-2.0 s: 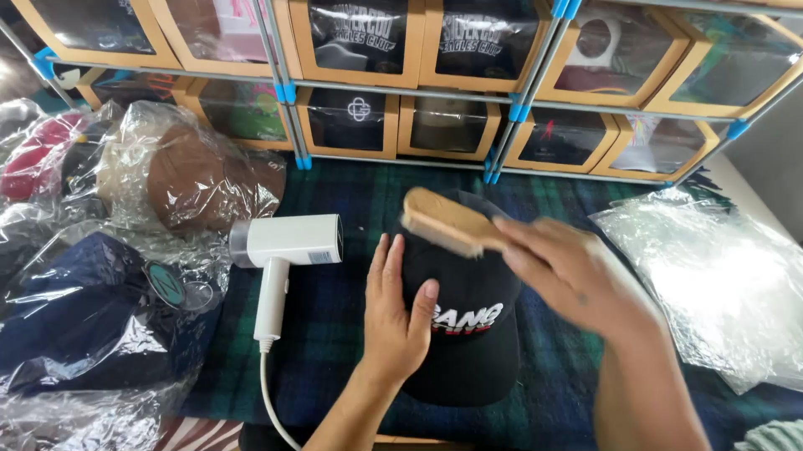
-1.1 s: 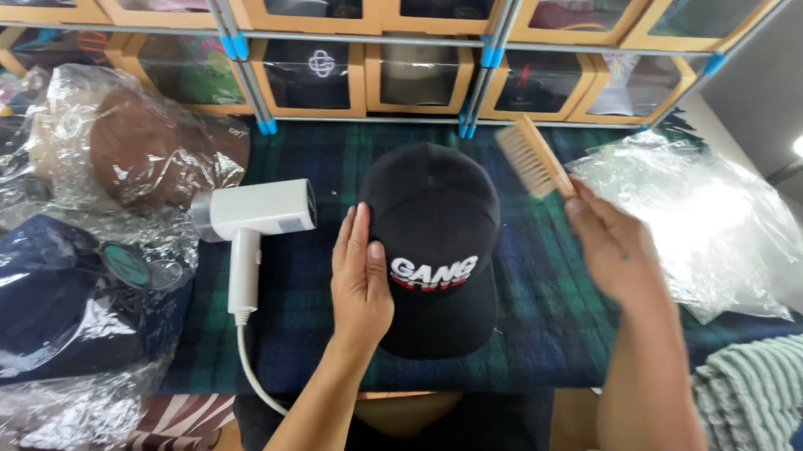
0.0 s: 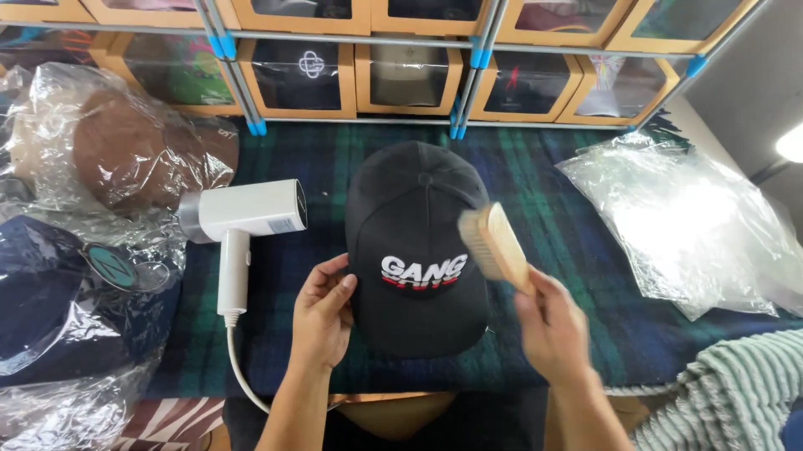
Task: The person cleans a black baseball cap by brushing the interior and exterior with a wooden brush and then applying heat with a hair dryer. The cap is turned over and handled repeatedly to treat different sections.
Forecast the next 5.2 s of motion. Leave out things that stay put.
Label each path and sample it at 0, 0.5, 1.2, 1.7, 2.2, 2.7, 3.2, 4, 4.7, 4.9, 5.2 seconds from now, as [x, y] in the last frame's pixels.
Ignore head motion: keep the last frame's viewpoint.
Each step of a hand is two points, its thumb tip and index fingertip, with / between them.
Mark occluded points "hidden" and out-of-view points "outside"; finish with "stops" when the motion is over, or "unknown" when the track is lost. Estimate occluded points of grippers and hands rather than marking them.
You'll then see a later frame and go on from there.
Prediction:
black baseball cap: [418, 248] [413, 246] [413, 244] [415, 224] [405, 138] [406, 137] [406, 133] [406, 134] [451, 186] [445, 309] [380, 265]
wooden brush: [502, 251] [520, 201] [532, 261] stops
left hand: [352, 277]/[350, 258] [329, 189]/[333, 174] [335, 207]/[354, 188] [332, 195]/[349, 186] [351, 103]/[364, 109] [365, 168]/[351, 157] [363, 167]/[353, 151] [344, 123]/[352, 138] [358, 202]/[363, 194] [366, 345]/[375, 299] [369, 333]/[358, 301]
right hand: [522, 298]/[532, 270] [533, 234]/[543, 226] [498, 222]/[464, 219] [489, 189]/[455, 191] [458, 116]/[448, 111] [443, 164]/[452, 150] [451, 163]/[459, 147] [462, 138]/[458, 134] [529, 144]/[534, 120] [421, 204]/[407, 178] [394, 231]/[379, 219]

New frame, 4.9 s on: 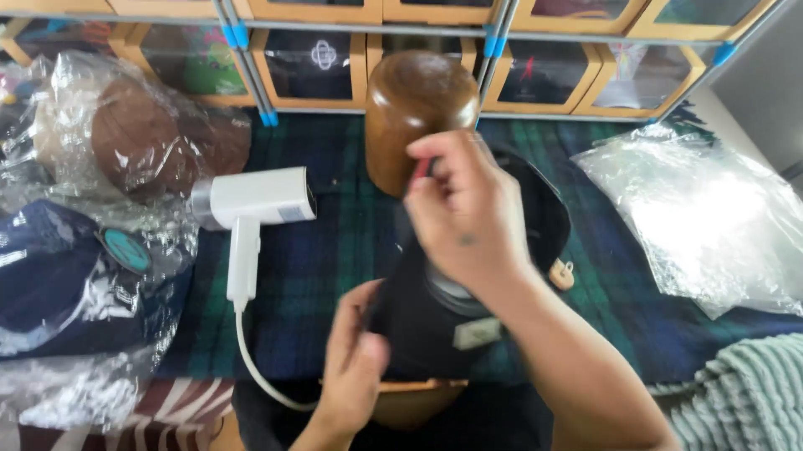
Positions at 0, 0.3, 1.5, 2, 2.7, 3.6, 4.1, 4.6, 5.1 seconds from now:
black baseball cap: [454, 291] [391, 249] [431, 255] [445, 250] [464, 232] [442, 258] [459, 238] stops
wooden brush: [560, 272] [560, 272] [530, 231] [661, 237] [397, 286] [475, 199] [391, 293] [380, 291] [364, 312]
left hand: [373, 325]/[384, 283] [377, 318]/[367, 286] [386, 279]/[370, 236] [392, 264]/[379, 247] [411, 302]/[402, 282] [416, 297]/[400, 277] [411, 295]/[398, 287] [413, 300]/[399, 284] [414, 297]/[405, 293]
right hand: [433, 185]/[420, 158] [405, 213]/[391, 202] [528, 266]/[536, 241] [602, 262]/[637, 249] [435, 308]/[438, 283] [492, 238]/[488, 214] [422, 306]/[441, 298] [424, 304]/[424, 298] [411, 315]/[389, 303]

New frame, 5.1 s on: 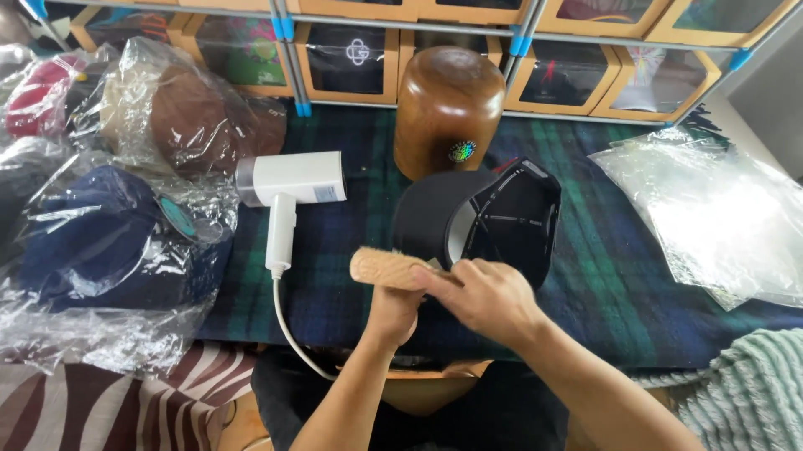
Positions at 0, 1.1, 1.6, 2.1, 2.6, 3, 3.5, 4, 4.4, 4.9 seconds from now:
black baseball cap: [479, 223] [467, 231] [472, 224] [445, 216] [442, 214] [448, 215] [444, 239] [435, 231] [422, 215] [439, 225]
wooden brush: [401, 271] [533, 152] [504, 240] [524, 267] [500, 277] [512, 258] [483, 264] [498, 255] [474, 267] [475, 234]
left hand: [439, 274]/[432, 269] [445, 283]/[426, 248] [421, 249]/[436, 243] [379, 248]/[402, 238] [379, 257]/[390, 240] [380, 260]/[381, 236] [371, 263]/[374, 250] [370, 252]/[375, 252] [356, 248]/[362, 247] [381, 251]/[378, 246]
right hand: [442, 279]/[422, 267] [542, 194]/[549, 165] [515, 285]/[522, 252] [534, 316]/[540, 283] [516, 325]/[514, 296] [540, 312]/[537, 274] [503, 291]/[500, 280] [514, 285]/[513, 268] [498, 296]/[492, 276] [493, 273]/[497, 242]

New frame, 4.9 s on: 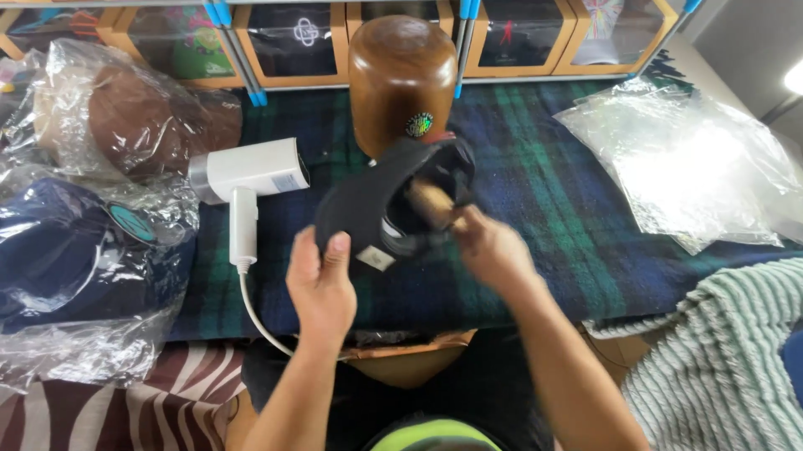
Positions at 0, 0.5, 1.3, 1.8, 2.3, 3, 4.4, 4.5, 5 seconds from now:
black baseball cap: [394, 203] [386, 179] [387, 194] [405, 186] [393, 166] [401, 146] [396, 148] [407, 140] [430, 160]
wooden brush: [439, 207] [449, 204] [435, 215] [452, 75] [480, 87] [399, 206] [452, 196] [410, 245] [424, 228]
left hand: [337, 237]/[334, 232] [327, 209]/[328, 201] [332, 216]/[328, 205] [364, 149]/[361, 121] [359, 177]/[360, 162] [352, 176]/[354, 154] [351, 133]/[360, 130] [375, 114]/[379, 118] [416, 115]/[411, 114]
right hand: [461, 243]/[462, 212] [474, 230]/[471, 219] [453, 243]/[455, 228] [453, 149]/[463, 134] [462, 153]/[483, 136] [425, 249]/[413, 233] [478, 239]/[469, 216] [452, 274]/[440, 267] [467, 252]/[460, 249]

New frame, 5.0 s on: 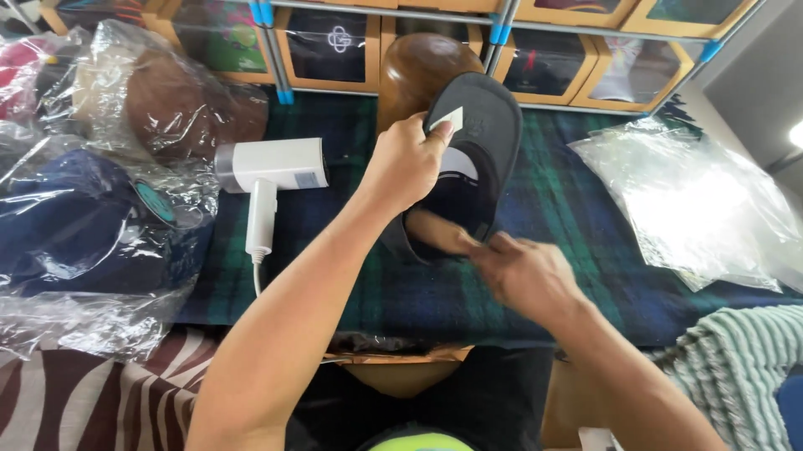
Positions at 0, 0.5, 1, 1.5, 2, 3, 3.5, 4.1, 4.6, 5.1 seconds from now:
black baseball cap: [458, 169] [456, 163] [421, 171] [430, 170] [433, 175] [459, 157] [473, 170] [473, 169] [420, 169] [433, 171]
wooden brush: [444, 234] [430, 250] [466, 210] [475, 197] [423, 225] [472, 193] [474, 189] [445, 247] [445, 231] [482, 193]
left hand: [451, 125]/[444, 124] [401, 158]/[408, 163] [370, 198]/[375, 180] [367, 201]/[369, 181] [379, 203]/[383, 187] [442, 118]/[443, 125] [467, 134]/[465, 136] [437, 139]/[444, 149] [368, 189]/[378, 176] [371, 190]/[373, 172]
right hand: [483, 261]/[476, 258] [475, 272]/[458, 254] [479, 241]/[479, 221] [484, 237]/[485, 215] [446, 263]/[437, 247] [501, 235]/[503, 235] [498, 221]/[483, 203] [461, 275]/[459, 267] [462, 259]/[462, 244] [496, 233]/[496, 210]

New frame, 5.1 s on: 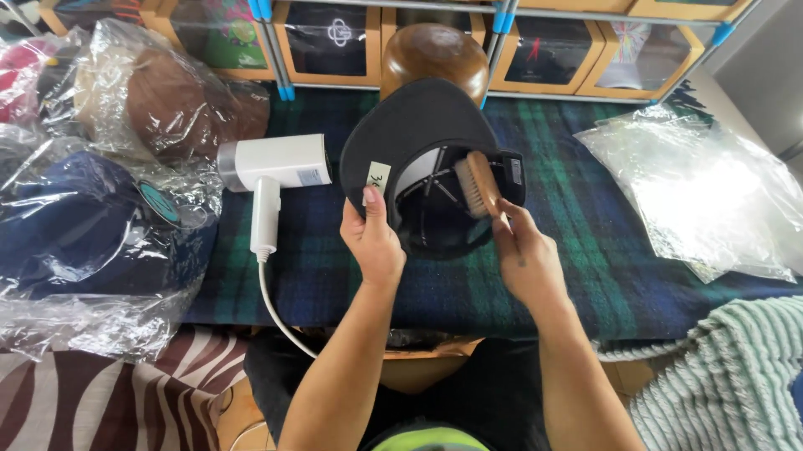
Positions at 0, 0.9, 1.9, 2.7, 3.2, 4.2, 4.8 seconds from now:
black baseball cap: [432, 168] [477, 145] [438, 203] [433, 181] [431, 177] [449, 190] [457, 190]
wooden brush: [482, 188] [476, 217] [491, 80] [549, 134] [455, 205] [474, 172] [464, 204]
left hand: [370, 189]/[371, 171] [440, 106]/[443, 103] [395, 257]/[364, 236] [383, 212]/[380, 221] [395, 233]/[392, 236] [402, 238]/[403, 243] [412, 240]/[406, 242]
right hand: [497, 229]/[496, 205] [505, 249]/[499, 244] [502, 127]/[528, 126] [522, 196]/[545, 205] [495, 225]/[492, 216] [489, 214]/[495, 212] [494, 227]/[493, 214]

